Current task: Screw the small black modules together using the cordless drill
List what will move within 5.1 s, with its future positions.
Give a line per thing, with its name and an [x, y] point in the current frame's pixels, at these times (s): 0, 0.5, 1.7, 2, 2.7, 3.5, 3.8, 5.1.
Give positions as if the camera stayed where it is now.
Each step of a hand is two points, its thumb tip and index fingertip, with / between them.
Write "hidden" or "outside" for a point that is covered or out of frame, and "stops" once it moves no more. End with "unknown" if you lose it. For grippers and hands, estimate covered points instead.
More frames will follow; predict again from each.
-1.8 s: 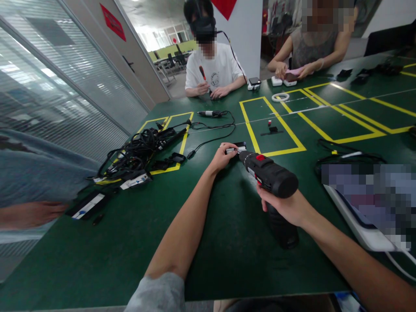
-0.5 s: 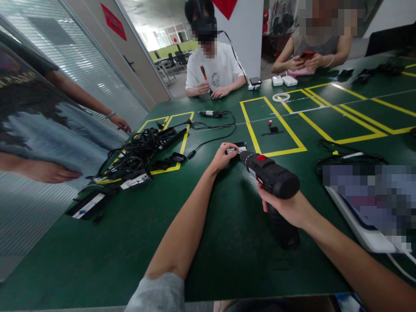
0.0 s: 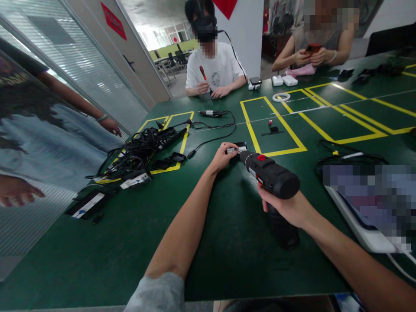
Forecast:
right hand: [258, 194]/[255, 192] [260, 193]/[254, 177] [258, 193]/[253, 182] [258, 193]/[253, 182] [258, 193]/[254, 186] [258, 193]/[260, 195] [258, 193]/[261, 196] [257, 193]/[256, 195]

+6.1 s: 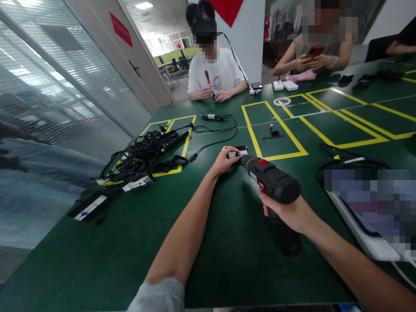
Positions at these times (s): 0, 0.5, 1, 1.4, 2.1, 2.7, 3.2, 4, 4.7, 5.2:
right hand: [259, 197]/[256, 196] [259, 198]/[254, 187] [259, 198]/[254, 187] [258, 199]/[256, 196] [259, 198]/[258, 198] [260, 197]/[255, 179] [260, 198]/[255, 180] [260, 198]/[254, 183] [260, 197]/[254, 183] [259, 198]/[256, 180]

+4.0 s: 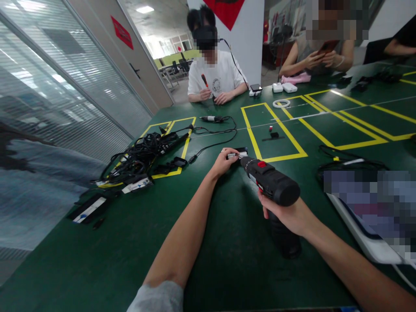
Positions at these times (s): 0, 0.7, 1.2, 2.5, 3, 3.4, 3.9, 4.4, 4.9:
right hand: [259, 200]/[253, 184] [259, 199]/[254, 185] [259, 200]/[255, 181] [259, 199]/[254, 183] [259, 199]/[253, 186] [258, 199]/[255, 197] [259, 199]/[253, 182] [258, 199]/[254, 184] [257, 199]/[259, 204]

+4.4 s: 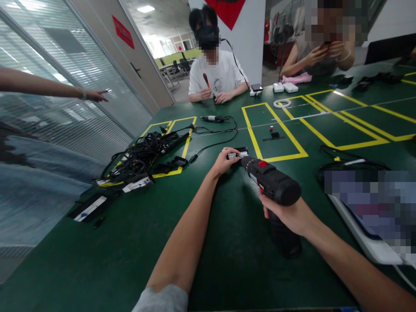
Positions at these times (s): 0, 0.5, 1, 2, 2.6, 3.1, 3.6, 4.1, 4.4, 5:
right hand: [259, 199]/[254, 184] [258, 199]/[259, 204] [259, 200]/[254, 191] [259, 199]/[253, 187] [260, 199]/[255, 186] [260, 198]/[258, 196] [261, 198]/[260, 201] [261, 198]/[256, 187] [263, 199]/[256, 182] [263, 200]/[257, 180]

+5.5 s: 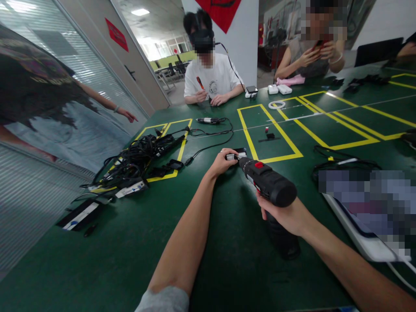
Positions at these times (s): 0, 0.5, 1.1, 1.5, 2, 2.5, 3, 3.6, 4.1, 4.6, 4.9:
right hand: [258, 202]/[252, 182] [258, 202]/[251, 186] [258, 202]/[252, 182] [258, 202]/[252, 183] [257, 201]/[251, 185] [258, 201]/[252, 185] [257, 201]/[255, 203] [258, 201]/[256, 204] [257, 200]/[254, 201] [255, 196]/[250, 189] [255, 194]/[255, 198]

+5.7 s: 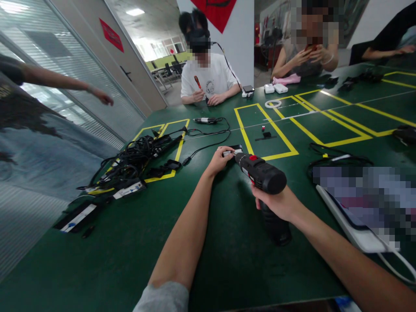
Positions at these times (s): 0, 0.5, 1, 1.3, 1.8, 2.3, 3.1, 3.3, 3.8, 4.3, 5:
right hand: [252, 191]/[247, 180] [253, 192]/[248, 179] [252, 192]/[249, 189] [253, 192]/[247, 184] [253, 192]/[248, 179] [253, 191]/[251, 188] [254, 192]/[250, 176] [254, 192]/[249, 177] [253, 192]/[249, 184] [252, 192]/[252, 189] [253, 191]/[250, 180]

